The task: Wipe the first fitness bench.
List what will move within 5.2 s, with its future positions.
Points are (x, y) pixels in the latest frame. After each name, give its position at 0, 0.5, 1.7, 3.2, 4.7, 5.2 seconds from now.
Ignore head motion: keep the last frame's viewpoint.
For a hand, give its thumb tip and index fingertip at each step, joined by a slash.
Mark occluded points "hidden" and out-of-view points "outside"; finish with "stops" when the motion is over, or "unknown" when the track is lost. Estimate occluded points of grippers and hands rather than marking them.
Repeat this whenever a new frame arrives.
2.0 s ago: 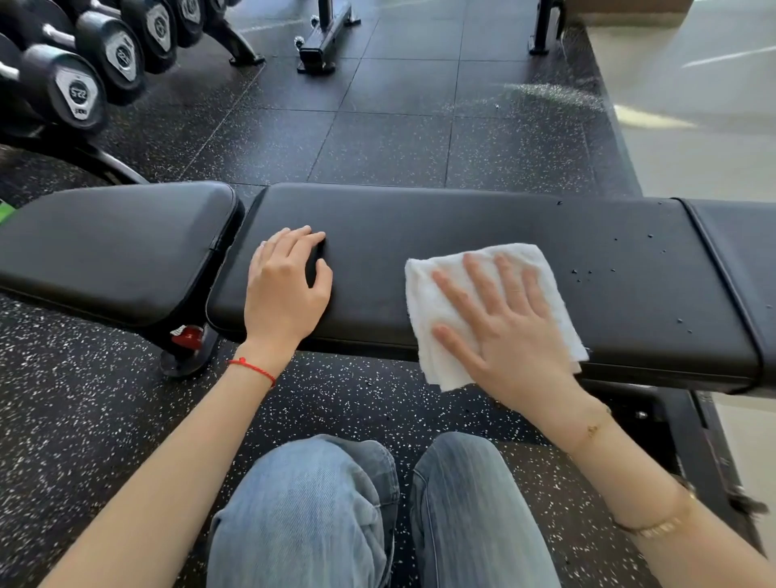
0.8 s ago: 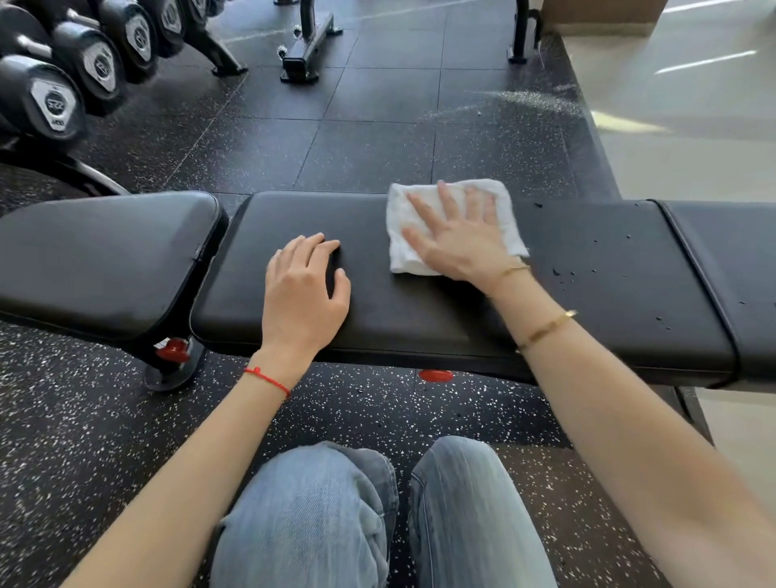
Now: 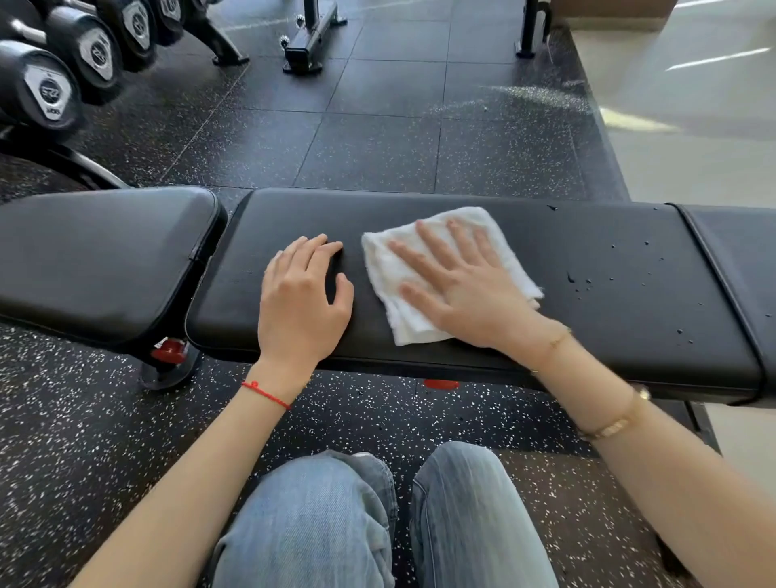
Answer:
white folded cloth: (447, 275) (465, 275) (491, 257) (453, 288) (473, 236) (495, 303)
right hand: (406, 280)/(395, 235) (420, 277)/(413, 229) (454, 260)/(443, 217) (407, 293)/(400, 243) (428, 238)/(428, 198) (447, 307)/(441, 254)

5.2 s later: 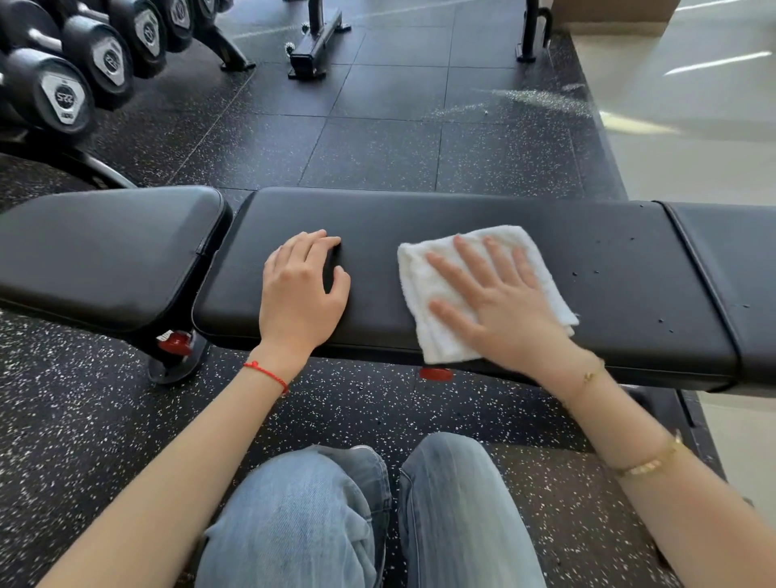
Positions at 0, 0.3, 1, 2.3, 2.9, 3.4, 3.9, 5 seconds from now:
white folded cloth: (484, 293) (495, 269) (568, 290) (646, 287) (622, 240) (622, 242) (596, 262) (608, 275)
left hand: (335, 268)/(332, 241) (337, 268)/(332, 241) (454, 250)/(448, 216) (491, 272)/(476, 242) stops
right hand: (438, 298)/(434, 247) (450, 273)/(450, 228) (517, 287)/(520, 241) (601, 292)/(587, 242) (580, 243)/(575, 203) (582, 247)/(567, 207) (556, 269)/(541, 224) (563, 281)/(553, 234)

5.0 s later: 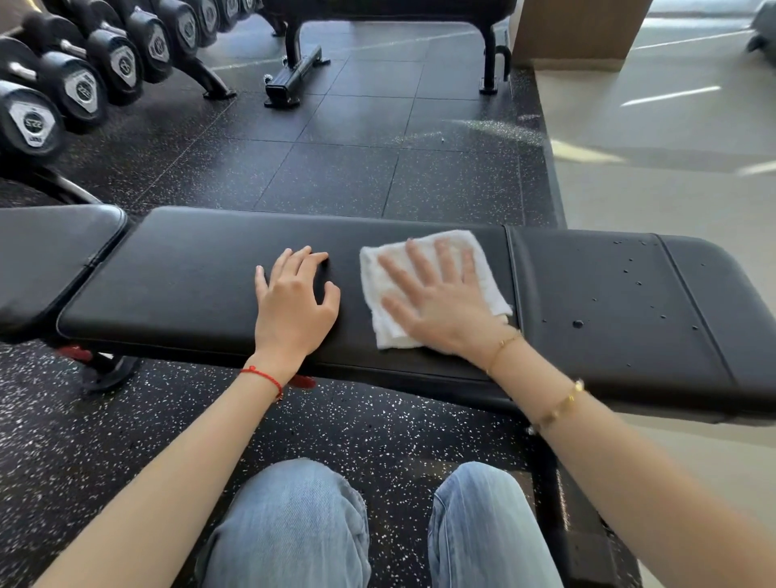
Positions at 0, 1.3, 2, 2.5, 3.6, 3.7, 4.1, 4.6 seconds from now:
white folded cloth: (433, 289) (419, 274) (451, 240) (434, 289) (435, 336) (464, 343) (540, 351) (551, 315)
left hand: (327, 283)/(321, 255) (326, 285)/(319, 255) (327, 284)/(320, 254) (326, 284)/(318, 254) (325, 284)/(323, 256) (329, 287)/(329, 262) (423, 305)/(422, 274) (438, 312)/(434, 276)
right hand: (388, 293)/(387, 250) (381, 277)/(376, 238) (415, 230)/(423, 213) (395, 300)/(386, 256) (387, 349)/(383, 295) (420, 353)/(417, 300) (504, 348)/(505, 294) (511, 312)/(511, 266)

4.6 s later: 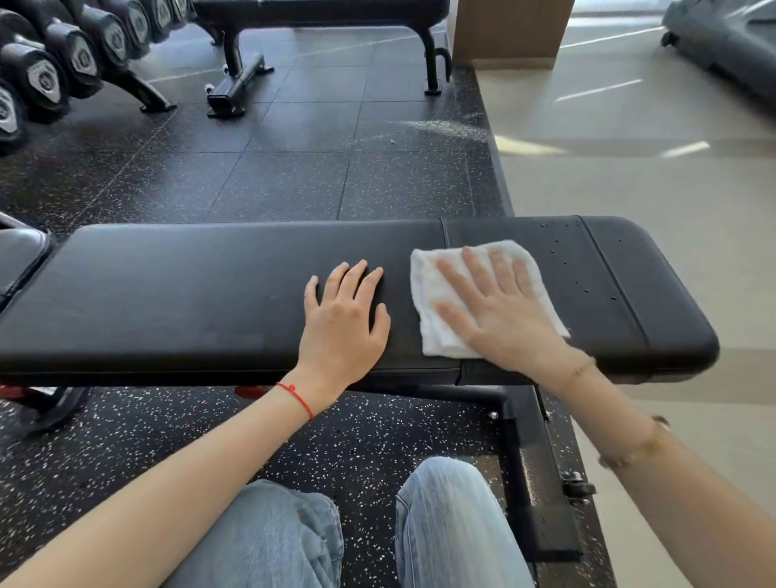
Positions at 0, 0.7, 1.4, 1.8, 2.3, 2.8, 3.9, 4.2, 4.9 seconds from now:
white folded cloth: (485, 298) (540, 316) (546, 289) (541, 238) (590, 250) (577, 275) (584, 348) (617, 348) (555, 349)
left hand: (379, 305)/(374, 271) (391, 302)/(380, 268) (451, 286)/(441, 253) (450, 285)/(443, 254) (447, 285)/(443, 254) (447, 284)/(441, 253) (452, 315)/(451, 289) (451, 316)/(450, 288) (458, 317)/(448, 289)
right hand: (447, 299)/(445, 255) (509, 311)/(509, 265) (512, 283)/(517, 244) (510, 234)/(506, 207) (559, 248)/(554, 216) (542, 278)/(530, 239) (550, 381)/(547, 324) (573, 374)/(566, 317) (521, 378)/(516, 323)

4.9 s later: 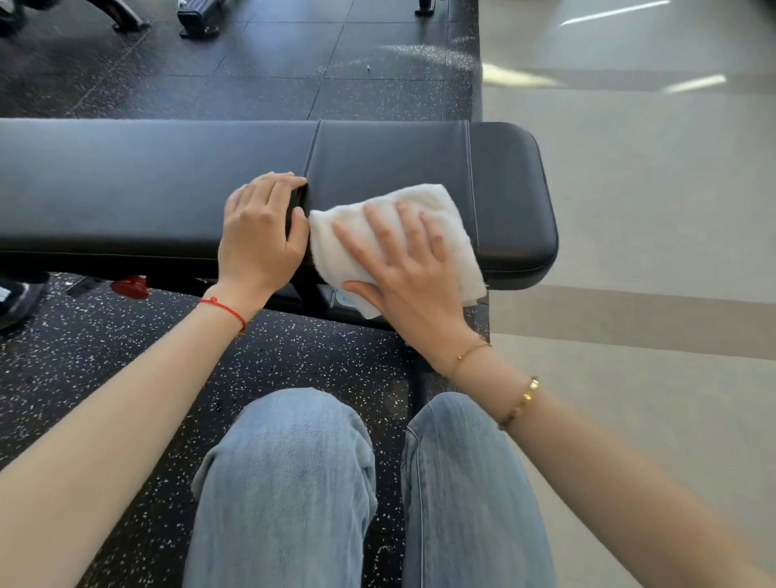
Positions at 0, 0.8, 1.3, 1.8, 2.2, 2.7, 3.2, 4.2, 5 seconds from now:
white folded cloth: (395, 249) (422, 252) (409, 252) (303, 244) (290, 245) (237, 241) (200, 237) (240, 243) (379, 252)
left hand: (295, 210)/(298, 184) (291, 210)/(298, 185) (293, 208)/(298, 184) (187, 208)/(198, 194) (133, 206)/(150, 191) (129, 208)/(152, 195) (105, 206)/(130, 196) (96, 207)/(119, 194) (217, 211)/(234, 194)
right hand: (355, 275)/(355, 219) (384, 280)/(388, 222) (365, 273)/(368, 216) (264, 273)/(259, 213) (251, 264)/(261, 207) (204, 266)/(207, 208) (156, 260)/(169, 205) (195, 261)/(218, 207) (345, 264)/(375, 210)

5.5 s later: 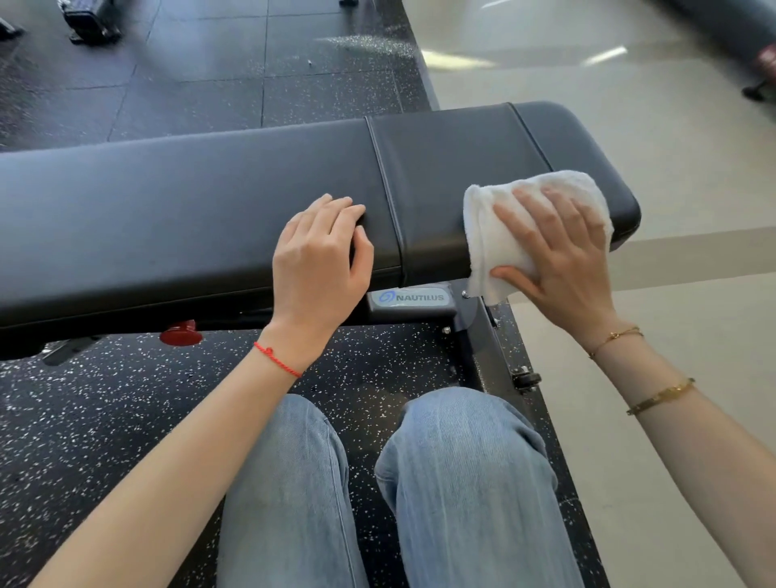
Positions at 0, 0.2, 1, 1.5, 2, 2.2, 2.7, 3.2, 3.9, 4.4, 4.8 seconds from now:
white folded cloth: (536, 232) (484, 238) (271, 269) (193, 281) (125, 281) (124, 283) (62, 297) (26, 310) (22, 315) (14, 313) outside
left hand: (350, 227)/(353, 210) (302, 233)/(306, 216) (25, 303)/(18, 267) (31, 302)/(21, 265) outside outside outside outside outside outside outside
right hand: (493, 256)/(507, 197) (440, 268)/(446, 207) (241, 301)/(218, 255) (168, 315)/(132, 266) (94, 324)/(46, 265) (93, 320)/(50, 263) (26, 324)/outside (1, 333)/outside outside outside outside

